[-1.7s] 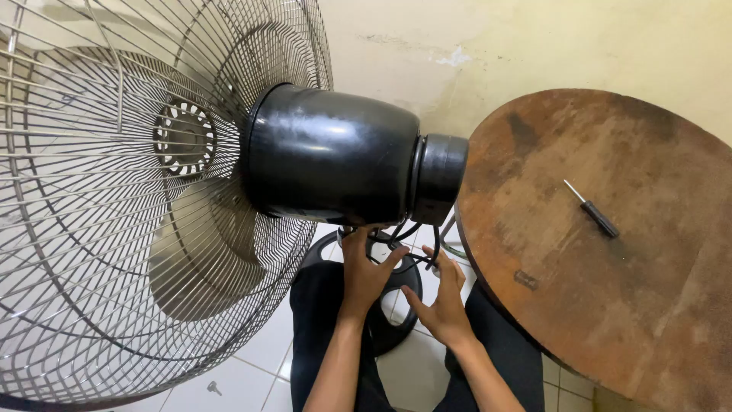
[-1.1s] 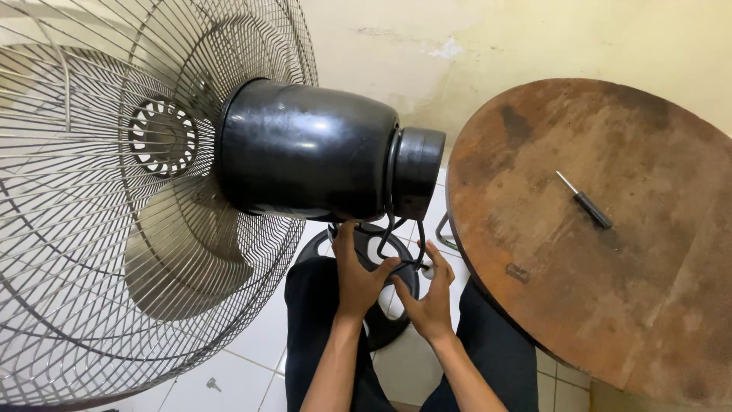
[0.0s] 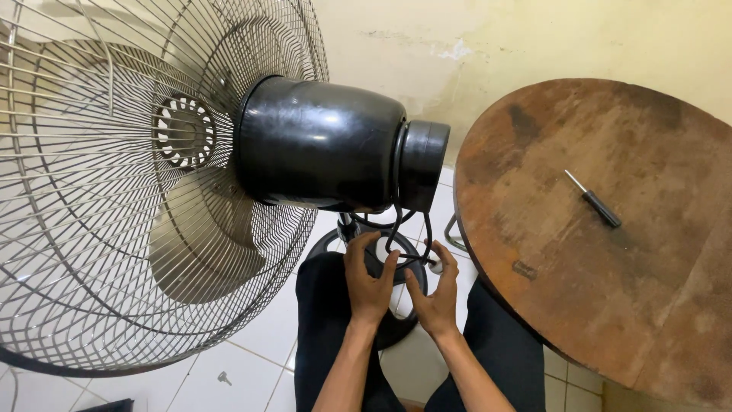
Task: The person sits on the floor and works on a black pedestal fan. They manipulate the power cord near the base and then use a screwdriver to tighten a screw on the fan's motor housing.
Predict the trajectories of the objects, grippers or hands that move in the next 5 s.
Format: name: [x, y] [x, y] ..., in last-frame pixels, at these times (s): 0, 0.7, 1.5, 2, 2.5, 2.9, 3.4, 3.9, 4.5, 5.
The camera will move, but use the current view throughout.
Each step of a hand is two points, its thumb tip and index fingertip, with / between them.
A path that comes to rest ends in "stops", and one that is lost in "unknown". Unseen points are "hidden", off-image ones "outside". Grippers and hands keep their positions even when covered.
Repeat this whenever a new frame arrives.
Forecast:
left hand: [398, 254]/[379, 235] [401, 256]/[387, 247] [401, 256]/[391, 253] [402, 256]/[390, 253] [409, 266]/[351, 216] [403, 256]/[364, 202] [398, 250]/[367, 213] [395, 252]/[369, 217] [400, 256]/[365, 213] [386, 255]/[361, 215]

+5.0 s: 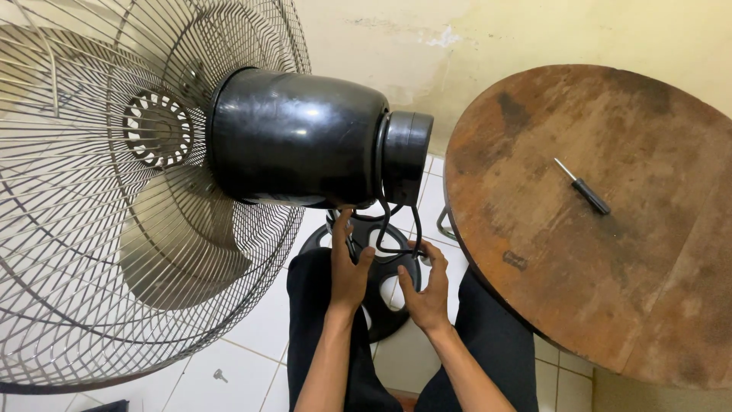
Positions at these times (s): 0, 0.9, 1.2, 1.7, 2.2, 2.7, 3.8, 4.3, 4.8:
left hand: [374, 250]/[349, 208] [362, 246]/[355, 208] [373, 242]/[365, 212] [373, 238]/[375, 232] [376, 245]/[374, 237] [372, 240]/[373, 244] [382, 243]/[374, 232] [385, 245]/[371, 221] [386, 247]/[369, 219]
right hand: [400, 270]/[420, 240] [396, 272]/[411, 244] [387, 280]/[397, 250] [379, 285]/[394, 249] [378, 288]/[392, 252] [375, 292]/[391, 256] [384, 281]/[398, 246] [391, 275]/[407, 243] [399, 267]/[417, 243]

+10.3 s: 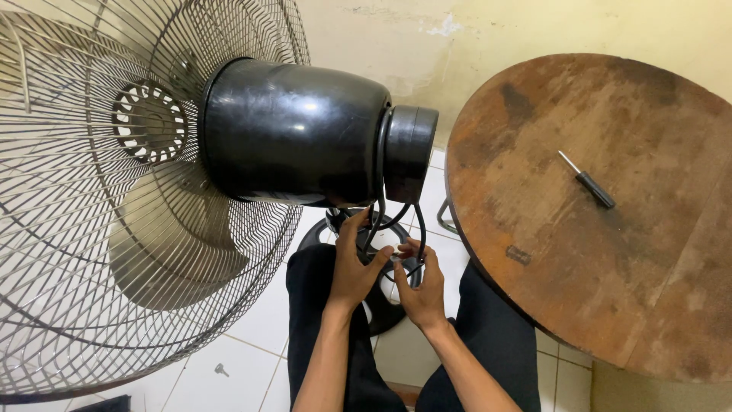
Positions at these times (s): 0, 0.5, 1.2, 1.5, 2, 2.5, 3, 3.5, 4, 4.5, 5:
left hand: [396, 249]/[371, 209] [395, 248]/[370, 210] [379, 246]/[366, 210] [371, 243]/[374, 217] [367, 238]/[374, 225] [365, 241]/[374, 224] [366, 247]/[373, 221] [362, 249]/[373, 220] [361, 232]/[373, 224] stops
right hand: [395, 265]/[408, 241] [396, 264]/[408, 240] [390, 268]/[403, 241] [387, 271]/[404, 235] [385, 272]/[402, 233] [385, 271]/[401, 234] [384, 271]/[400, 234] [384, 270]/[400, 234] [383, 272]/[398, 236] [384, 270]/[389, 245] [384, 270]/[388, 244]

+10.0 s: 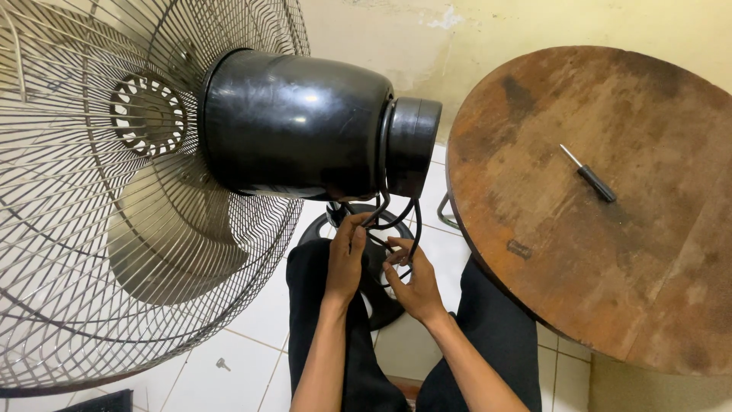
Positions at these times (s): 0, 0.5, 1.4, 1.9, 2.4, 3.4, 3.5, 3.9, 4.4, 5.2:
left hand: [363, 225]/[374, 218] [363, 225]/[374, 217] [367, 223]/[373, 220] [376, 228]/[384, 228] [400, 246]/[393, 224] [385, 248]/[386, 243] [384, 246]/[380, 233] [380, 248]/[377, 240] stops
right hand: [385, 266]/[391, 239] [386, 266]/[391, 237] [387, 263]/[391, 242] [386, 257]/[387, 244] [385, 265]/[384, 241] [383, 265]/[375, 255] [385, 261]/[378, 263] stops

